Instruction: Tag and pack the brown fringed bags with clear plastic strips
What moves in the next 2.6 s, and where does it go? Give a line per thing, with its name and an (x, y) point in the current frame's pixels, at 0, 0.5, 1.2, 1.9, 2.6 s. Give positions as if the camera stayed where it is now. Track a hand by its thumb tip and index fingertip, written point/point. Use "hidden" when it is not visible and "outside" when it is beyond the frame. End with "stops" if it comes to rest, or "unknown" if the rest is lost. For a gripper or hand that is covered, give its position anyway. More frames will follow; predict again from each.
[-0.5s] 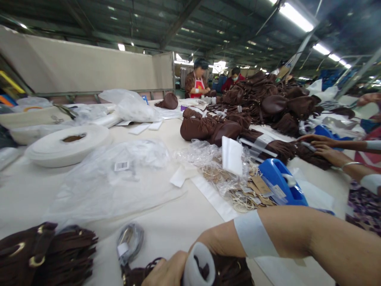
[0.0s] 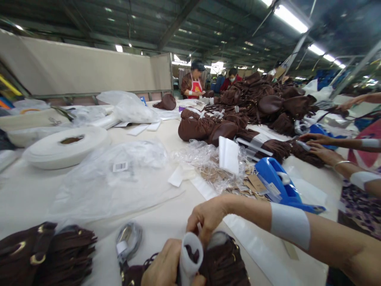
brown fringed bag: (193, 269) (194, 269) outside outside outside
clear plastic strip: (247, 237) (247, 237) (233, 215) (240, 229) (251, 256)
right hand: (201, 247)/(191, 253) (193, 245)/(186, 247) (239, 223)/(233, 223) (234, 208)/(232, 208) outside/(257, 275)

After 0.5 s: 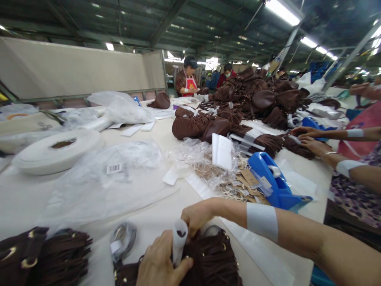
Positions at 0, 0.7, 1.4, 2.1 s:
brown fringed bag: (188, 264) (181, 281) outside outside
clear plastic strip: (247, 238) (227, 211) (233, 226) (240, 253)
right hand: (186, 241)/(180, 244) (231, 217)/(226, 217) (226, 203)/(224, 203) (253, 285)/(246, 265)

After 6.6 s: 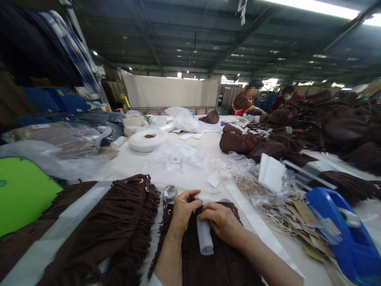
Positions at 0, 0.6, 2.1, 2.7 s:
brown fringed bag: (205, 246) (210, 262) (210, 267) (208, 265)
clear plastic strip: hidden hidden (198, 186) (210, 265)
left hand: (202, 202)/(200, 192) (205, 239)/(197, 205) (200, 264)/(213, 245) (201, 265)/(214, 249)
right hand: (208, 218)/(198, 222) (218, 229)/(207, 222) (195, 165)/(192, 167) outside

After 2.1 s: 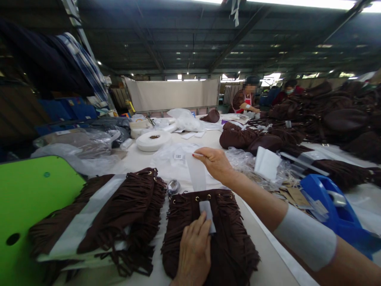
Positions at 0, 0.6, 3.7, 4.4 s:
brown fringed bag: (210, 237) (208, 234) hidden (217, 246)
clear plastic strip: (196, 172) (209, 234) hidden (215, 238)
right hand: (193, 155)/(191, 158) outside/(213, 282) unknown

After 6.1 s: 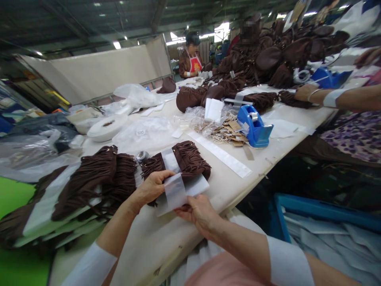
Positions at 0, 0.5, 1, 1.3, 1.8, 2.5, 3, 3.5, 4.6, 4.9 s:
clear plastic strip: (173, 175) (177, 178) (178, 176) (180, 182) (180, 182) (180, 177) (181, 183) stops
white foam sheet: (186, 193) (195, 186) (197, 184) (200, 184) stops
left hand: (177, 185)/(180, 182) (175, 190)/(184, 182) (175, 191)/(185, 181) (172, 197)/(187, 183) (175, 200)/(187, 186) (178, 198)/(189, 188) (178, 199)/(188, 188) (177, 208)/(188, 191) (187, 199)/(189, 192) (187, 199)/(190, 192)
right hand: (180, 197)/(179, 196) (181, 194)/(184, 195) (179, 187)/(180, 191) (180, 198)/(185, 201) (188, 212)/(196, 214) (212, 213)/(204, 214) (199, 253)/(203, 239) (197, 242)/(204, 239) (203, 231)/(198, 236) (204, 233)/(199, 238)

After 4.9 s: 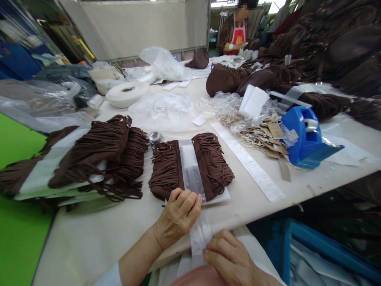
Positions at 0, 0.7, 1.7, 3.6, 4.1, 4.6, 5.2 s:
clear plastic strip: (193, 183) (193, 183) (189, 170) hidden hidden (191, 165) (187, 165)
piece of clear tape: hidden hidden hidden hidden (339, 160) (287, 165) (189, 181)
left hand: (197, 205)/(202, 199) (197, 206)/(203, 203) (186, 200)/(182, 182) unknown
right hand: (212, 262)/(202, 261) (208, 257)/(202, 255) (191, 180)/(191, 185) (345, 124)/(339, 131) (344, 152)/(328, 158) (286, 183)/(279, 179) (191, 177)/(194, 178)

